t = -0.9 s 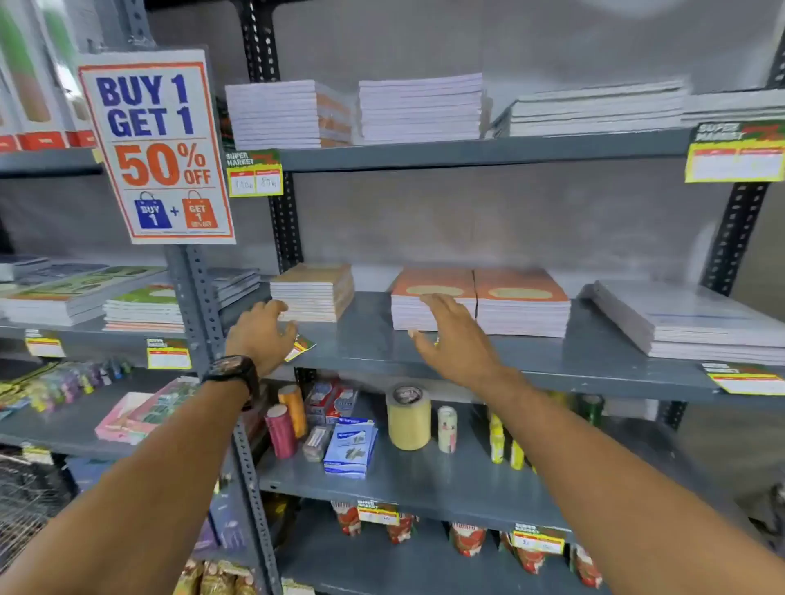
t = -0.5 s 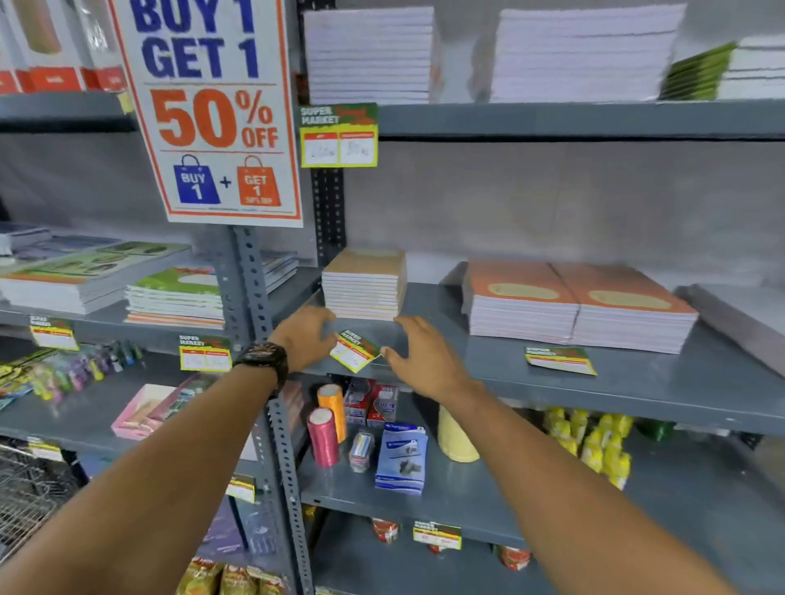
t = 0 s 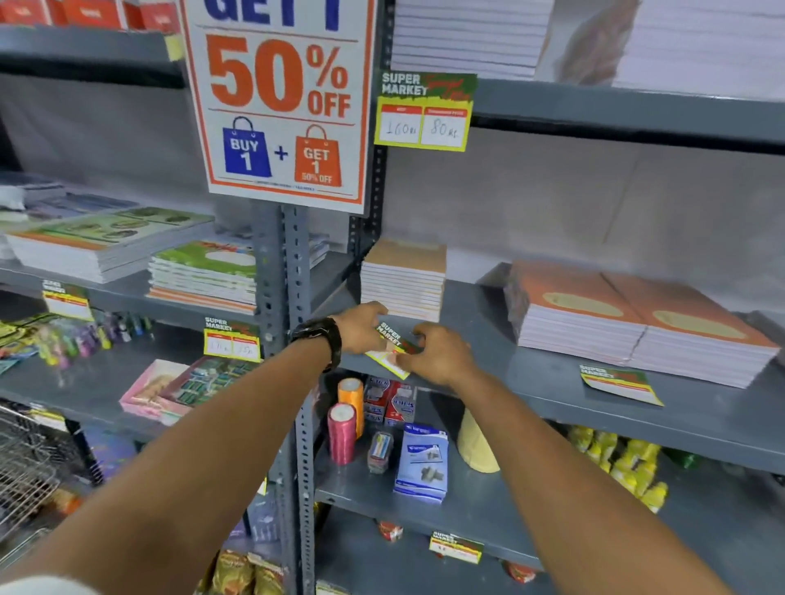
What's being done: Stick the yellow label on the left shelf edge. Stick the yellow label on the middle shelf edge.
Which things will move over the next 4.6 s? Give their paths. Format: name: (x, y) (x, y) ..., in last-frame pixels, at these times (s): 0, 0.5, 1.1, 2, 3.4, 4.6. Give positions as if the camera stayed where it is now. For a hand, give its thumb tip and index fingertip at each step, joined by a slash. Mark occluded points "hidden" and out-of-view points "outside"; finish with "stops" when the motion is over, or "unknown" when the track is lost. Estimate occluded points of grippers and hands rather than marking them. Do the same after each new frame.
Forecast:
yellow price label: (392, 350) (391, 343) (379, 386) (377, 377) (382, 381) (382, 381)
yellow price label: (619, 384) (619, 384) (619, 384) (619, 384) (619, 384) (629, 419)
left hand: (391, 346)/(385, 313) (376, 334)/(364, 339) (361, 375)/(350, 372) (382, 427)/(394, 388) (541, 371)/(547, 360) (631, 408)/(641, 401)
right hand: (392, 357)/(411, 342) (408, 339)/(408, 333) (395, 383)/(399, 386) (405, 379)/(420, 378) (572, 373)/(576, 363) (666, 412)/(665, 415)

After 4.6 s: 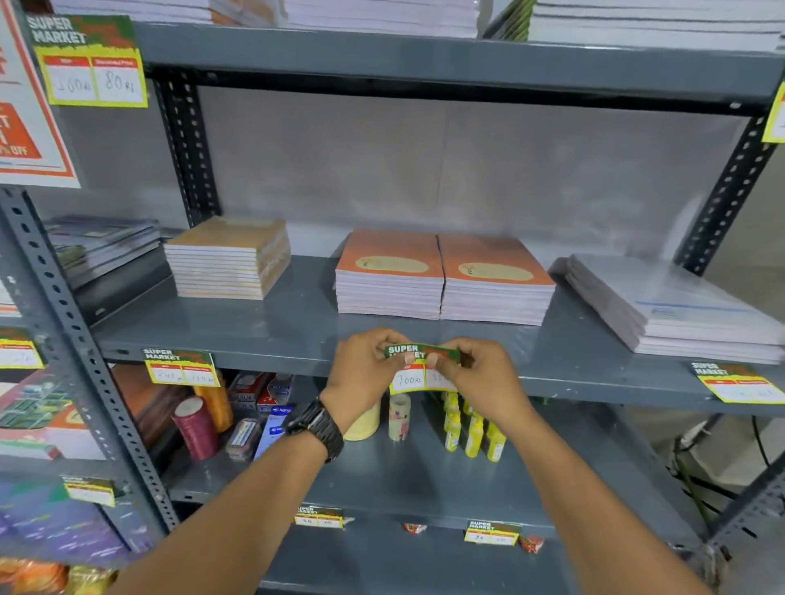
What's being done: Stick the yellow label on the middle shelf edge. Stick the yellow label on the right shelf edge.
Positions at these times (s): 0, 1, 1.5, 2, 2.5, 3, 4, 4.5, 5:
yellow price label: (421, 368) (426, 387) (418, 384) (423, 385) (413, 387) stops
yellow price label: (738, 383) (738, 383) (738, 383) (738, 383) (738, 383) (699, 379) (701, 418) (695, 413) (692, 413)
left hand: (410, 358)/(411, 350) (415, 373)/(405, 364) (401, 373)/(398, 360) (400, 373)/(397, 360) (541, 378)/(533, 371) (720, 374)/(708, 370) (735, 415)/(724, 413) (728, 409)/(714, 407) (723, 407)/(702, 398)
right hand: (433, 357)/(431, 360) (443, 377)/(472, 381) (421, 383)/(447, 367) (445, 380)/(460, 367) (642, 394)/(646, 387) (756, 378)/(768, 367) (763, 414)/(762, 405) (756, 407)/(770, 410) (755, 409)/(777, 401)

